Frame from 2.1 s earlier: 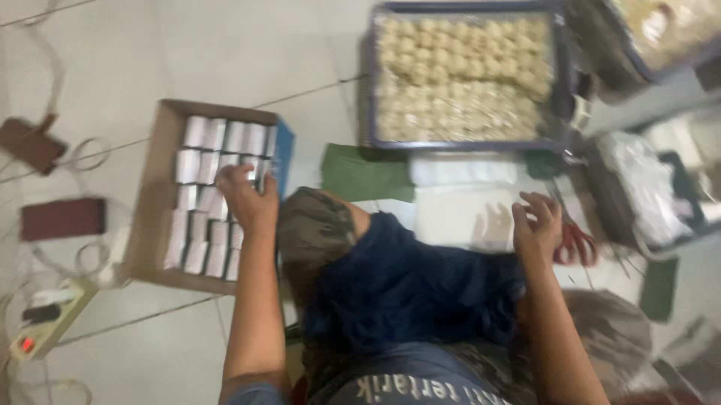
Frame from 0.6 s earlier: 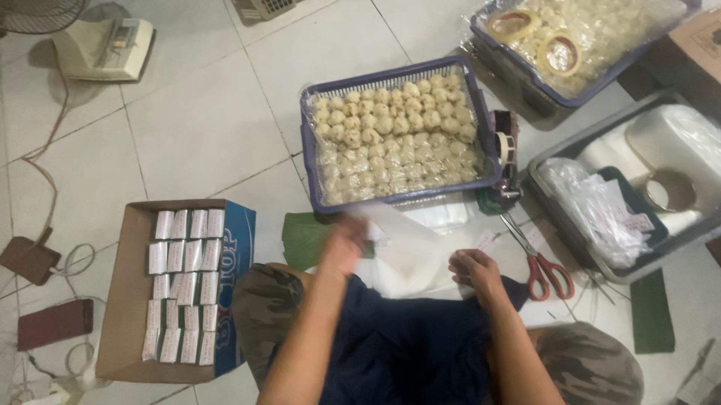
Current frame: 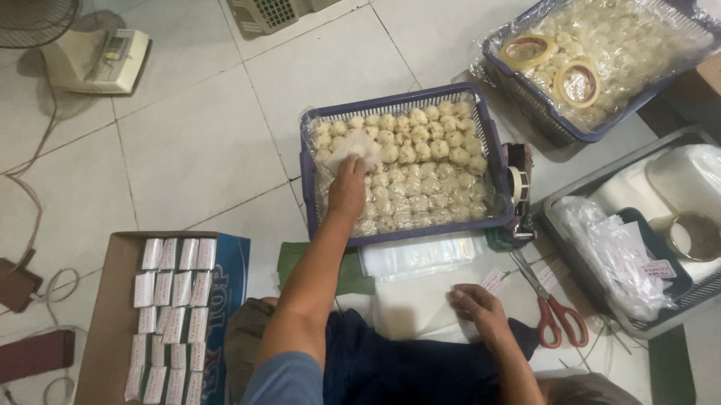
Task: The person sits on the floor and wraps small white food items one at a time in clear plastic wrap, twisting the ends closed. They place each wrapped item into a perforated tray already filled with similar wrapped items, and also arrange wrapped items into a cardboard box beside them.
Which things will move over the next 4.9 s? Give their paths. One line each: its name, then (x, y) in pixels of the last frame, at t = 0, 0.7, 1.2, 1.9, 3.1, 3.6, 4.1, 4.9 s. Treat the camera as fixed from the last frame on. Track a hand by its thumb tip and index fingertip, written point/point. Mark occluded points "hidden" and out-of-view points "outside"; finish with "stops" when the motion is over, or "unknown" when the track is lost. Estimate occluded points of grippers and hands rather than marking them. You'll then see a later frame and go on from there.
clear plastic sheet: (355, 150) (357, 154) (364, 177) (375, 270) (389, 309) (400, 293) (408, 287) (424, 299)
white food ball: hidden (351, 154) (355, 186) (465, 290) (389, 319) (399, 304) (410, 298) (425, 302)
green banana leaf wrapper: (304, 264) (304, 264) (304, 264) (304, 264) (304, 264) (304, 264) (304, 264) (338, 256)
left hand: (358, 175)/(362, 161) (356, 168)/(358, 162) (364, 205)/(360, 188) (372, 268)/(364, 272) (385, 313)/(400, 278) (413, 318)/(405, 270) (411, 291)/(408, 272) (311, 273)/(298, 256)
right hand: (460, 293)/(456, 289) (453, 297)/(449, 291) (449, 294)/(450, 288) (463, 289)/(463, 272) (403, 335)/(408, 318) (403, 326)/(423, 294) (413, 312)/(433, 281) (433, 308)/(431, 285)

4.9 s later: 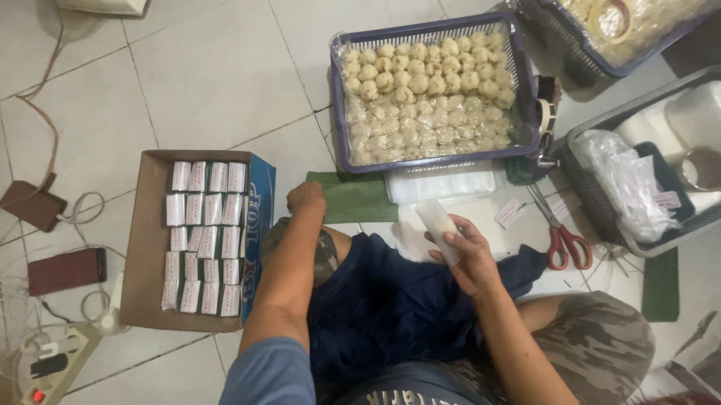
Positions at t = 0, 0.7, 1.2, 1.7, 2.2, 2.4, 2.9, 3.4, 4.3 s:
green banana leaf wrapper: (351, 197) (393, 235) (438, 264) (463, 234) (456, 236) (453, 229) (455, 207) (453, 185) (450, 218)
clear plastic sleeve: (442, 183) (442, 183) (442, 183) (442, 183) (442, 183) (442, 183) (442, 183) (421, 187) (460, 219)
left hand: (324, 213)/(311, 197) (374, 200)/(402, 213) (414, 217)/(449, 210) (454, 235)/(443, 201) (438, 231)/(442, 198) (443, 228)/(433, 197) (400, 189)/(380, 185) (383, 189)/(384, 184) (424, 214)/(418, 206)
right hand: (448, 237)/(446, 219) (449, 237)/(450, 214) (446, 249)/(451, 231) (462, 234)/(479, 213) (449, 239)/(459, 218) (452, 237)/(459, 221) (449, 210)/(459, 198) (448, 188)/(457, 172) (451, 219)/(461, 208)

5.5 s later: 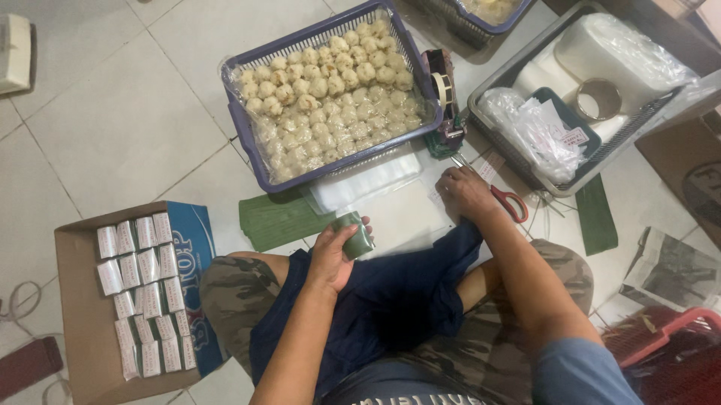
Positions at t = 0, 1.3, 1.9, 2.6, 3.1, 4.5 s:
green banana leaf wrapper: (354, 235) (345, 243) (330, 253) (332, 254) (345, 247) (350, 229)
clear plastic sleeve: (353, 231) (335, 249) (306, 263) (298, 257) (323, 246) (318, 242)
printed paper label: hidden (461, 178) (422, 202) (419, 211) (415, 210) (357, 231)
left hand: (353, 228)/(355, 218) (346, 235)/(345, 221) (329, 246)/(329, 232) (331, 247)/(333, 233) (345, 239)/(347, 226) (357, 230)/(348, 198)
right hand: (444, 195)/(440, 188) (451, 185)/(456, 178) (425, 196)/(427, 193) (415, 215)/(422, 204) (411, 210)/(414, 202) (366, 229)/(368, 217)

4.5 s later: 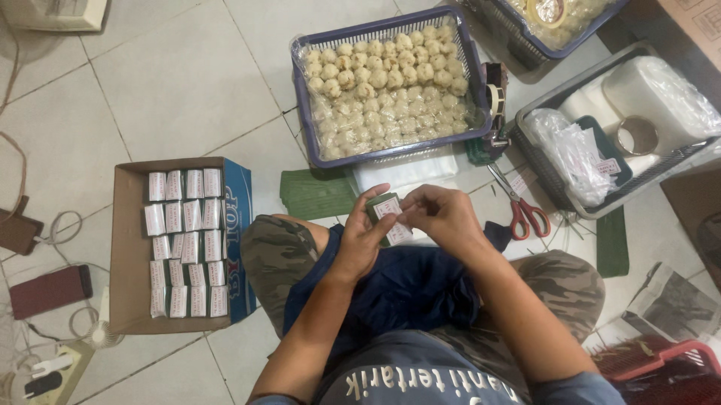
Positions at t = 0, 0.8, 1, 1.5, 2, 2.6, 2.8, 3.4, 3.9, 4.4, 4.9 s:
green banana leaf wrapper: (385, 216) (410, 218) (412, 222) (421, 215) (424, 204) (414, 221) (385, 211) (177, 262) hidden hidden hidden
clear plastic sleeve: (385, 216) (410, 218) (412, 222) (421, 215) (424, 204) (414, 221) (385, 211) (177, 262) hidden hidden hidden
printed paper label: (392, 219) hidden hidden hidden hidden (420, 211) (387, 205) hidden hidden hidden hidden
clear plastic sheet: hidden hidden hidden hidden hidden hidden hidden (419, 216) (419, 216) (402, 218) (329, 174)
left hand: (393, 218)/(388, 188) (398, 209)/(401, 207) (400, 210)/(403, 210) (408, 208)/(409, 204) (418, 218)/(417, 212) (409, 235)/(404, 223) (380, 231)/(370, 202) (193, 243)/(175, 247) (293, 197)/(285, 195) (429, 216)/(428, 198) (295, 177)/(296, 173)
right hand: (403, 218)/(406, 208) (449, 192)/(454, 170) (503, 139)/(513, 132) (495, 155)/(496, 152) (471, 178)/(468, 174) (422, 224)/(416, 201) (394, 220)/(391, 183) (385, 210)/(384, 183) (473, 188)/(474, 183) (450, 223)/(442, 208) (440, 220)/(451, 201)

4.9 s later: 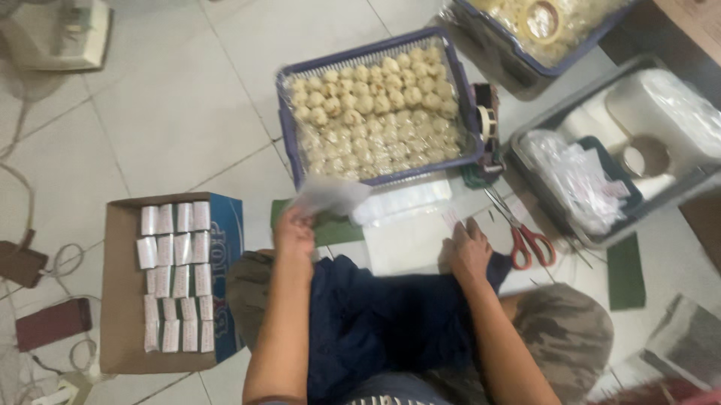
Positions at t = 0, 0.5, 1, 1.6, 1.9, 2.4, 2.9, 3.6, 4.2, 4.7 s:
clear plastic sheet: (330, 197) (332, 88) (339, 119) (384, 203) (384, 231) (376, 228) (382, 217) (385, 223) (391, 237) (403, 240)
white food ball: hidden hidden (339, 125) (401, 211) (407, 221) (382, 240) (374, 231) (384, 234) (392, 240) (402, 243)
left hand: (294, 202)/(296, 198) (331, 112)/(334, 83) (355, 140)/(356, 129) (407, 225)/(401, 210) (374, 221)/(367, 222) (355, 229)/(380, 192) (386, 238)/(348, 188) (392, 234)/(393, 215) (342, 226)/(326, 211) (304, 234)/(304, 226)
right hand: (445, 242)/(456, 222) (447, 243)/(454, 226) (443, 248)/(453, 231) (411, 223)/(413, 202) (413, 228)/(413, 209) (384, 259)/(395, 245) (392, 236)/(411, 220) (393, 249)/(396, 224) (397, 238)/(393, 229) (404, 245)/(401, 230)

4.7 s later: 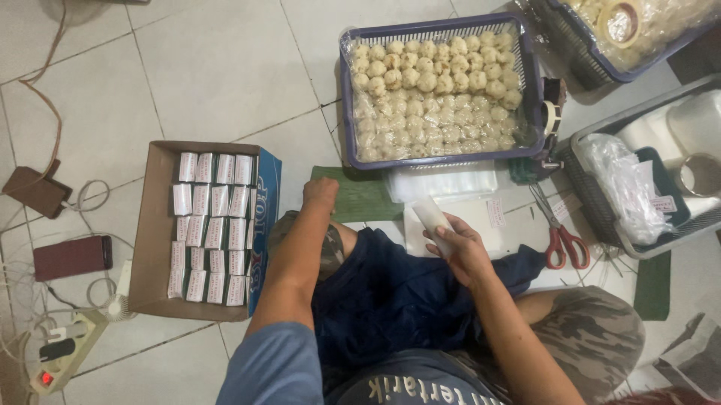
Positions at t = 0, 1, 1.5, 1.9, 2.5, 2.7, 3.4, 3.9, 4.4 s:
green banana leaf wrapper: (356, 194) (450, 264) (517, 243) (531, 234) (512, 224) (512, 228) (512, 250) (505, 235) (529, 267)
left hand: (329, 206)/(329, 198) (419, 202)/(441, 184) (447, 214)/(437, 185) (455, 216)/(439, 182) (447, 218)/(449, 201) (436, 211)/(435, 188) (449, 234)/(455, 199) (445, 219)/(436, 193) (441, 228)/(457, 207)
right hand: (439, 229)/(435, 215) (440, 227)/(444, 209) (450, 232)/(448, 216) (461, 222)/(486, 201) (446, 240)/(454, 215) (479, 229)/(494, 207) (469, 230)/(471, 222) (458, 226)/(477, 212) (474, 255)/(466, 208)

